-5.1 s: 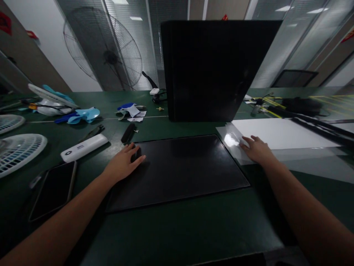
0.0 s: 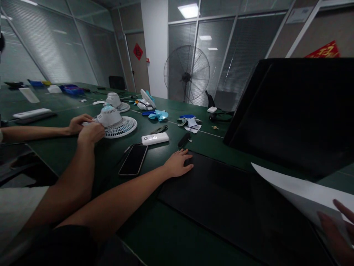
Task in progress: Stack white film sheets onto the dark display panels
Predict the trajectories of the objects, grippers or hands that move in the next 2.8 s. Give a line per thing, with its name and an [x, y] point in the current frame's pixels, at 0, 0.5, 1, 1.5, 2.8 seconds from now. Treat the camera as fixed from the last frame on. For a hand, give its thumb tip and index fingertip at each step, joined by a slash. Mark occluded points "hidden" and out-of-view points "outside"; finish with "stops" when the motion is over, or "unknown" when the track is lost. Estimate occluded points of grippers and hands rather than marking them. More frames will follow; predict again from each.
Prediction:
opaque white sheet: hidden [321, 224] [280, 223] [238, 207] [233, 200]
left hand: [193, 167]/[192, 157] [194, 171]/[199, 156] [201, 188]/[210, 191] [183, 165]/[188, 172] [193, 171]/[194, 162]

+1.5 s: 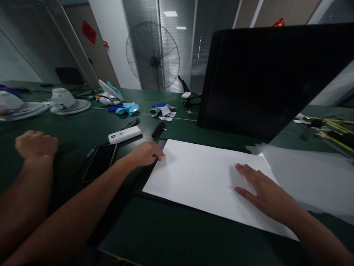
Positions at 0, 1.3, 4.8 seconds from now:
left hand: [156, 155]/[162, 161] [166, 159]/[168, 149] [168, 159]/[172, 152]

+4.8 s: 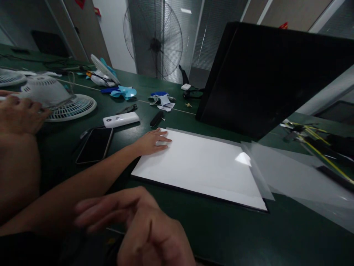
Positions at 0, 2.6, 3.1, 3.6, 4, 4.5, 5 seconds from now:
translucent film sheet: [307, 176] hidden hidden hidden [218, 166] [207, 165] [204, 163]
left hand: [167, 148]/[171, 141] [164, 145]/[164, 134] [164, 144]/[165, 135] [165, 141]/[165, 134] [165, 138]/[164, 132] [163, 139]/[164, 133] [159, 137]/[162, 132]

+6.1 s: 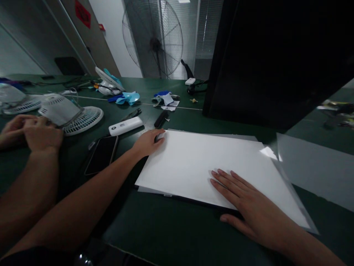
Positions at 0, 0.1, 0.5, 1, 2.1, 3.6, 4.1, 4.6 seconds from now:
translucent film sheet: [321, 166] [321, 166] [321, 166] [321, 166] [321, 166] [321, 166] [321, 166] [298, 170]
left hand: [164, 139]/[165, 132] [164, 140]/[165, 132] [163, 141]/[164, 132] [165, 141]/[165, 133] [154, 190]/[175, 160] [168, 145]/[168, 132] [171, 148]/[169, 134] [171, 148]/[169, 134]
right hand: [220, 215]/[211, 182] [220, 214]/[211, 182] [221, 217]/[211, 185] [222, 210]/[207, 188] [234, 204]/[215, 189] unknown

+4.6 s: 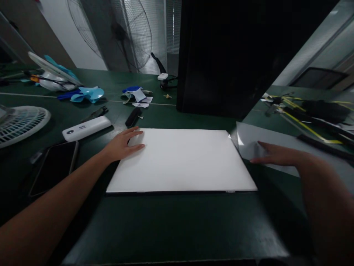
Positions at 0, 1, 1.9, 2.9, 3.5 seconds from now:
translucent film sheet: [237, 156] [201, 162] [178, 168] [183, 160] [186, 160]
left hand: [145, 146]/[143, 132] [139, 140]/[142, 133] [140, 147]/[139, 130] [138, 140]/[138, 129] [137, 140]/[140, 131]

